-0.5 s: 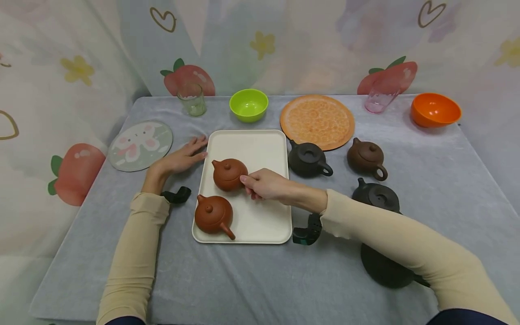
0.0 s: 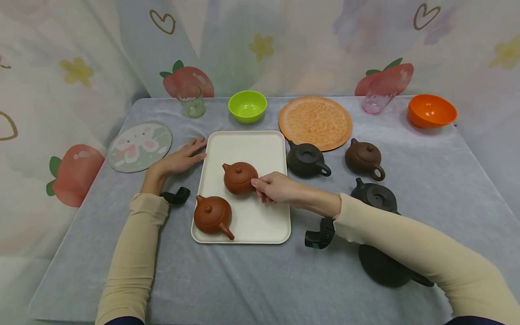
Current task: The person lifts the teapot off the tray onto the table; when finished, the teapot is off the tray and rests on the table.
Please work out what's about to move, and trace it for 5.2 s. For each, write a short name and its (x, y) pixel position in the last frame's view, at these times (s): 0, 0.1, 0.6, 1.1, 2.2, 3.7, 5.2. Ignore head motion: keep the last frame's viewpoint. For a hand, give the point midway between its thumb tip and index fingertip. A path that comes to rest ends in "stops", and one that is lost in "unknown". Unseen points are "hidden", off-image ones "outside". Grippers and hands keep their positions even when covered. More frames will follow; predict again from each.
small red clay teapot: (241, 178) (243, 178) (257, 180) (275, 181) (312, 191) stops
right hand: (258, 192) (260, 192) (276, 195) (296, 198) (333, 208) (237, 234) (235, 230)

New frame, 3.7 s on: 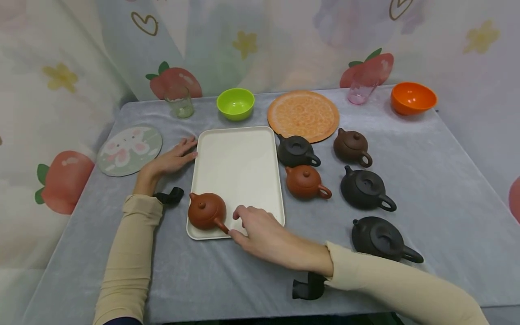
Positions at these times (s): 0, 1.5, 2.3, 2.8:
round red clay teapot: (207, 211) (214, 212) (260, 221) (299, 226)
right hand: (233, 228) (230, 224) (279, 237) (319, 244)

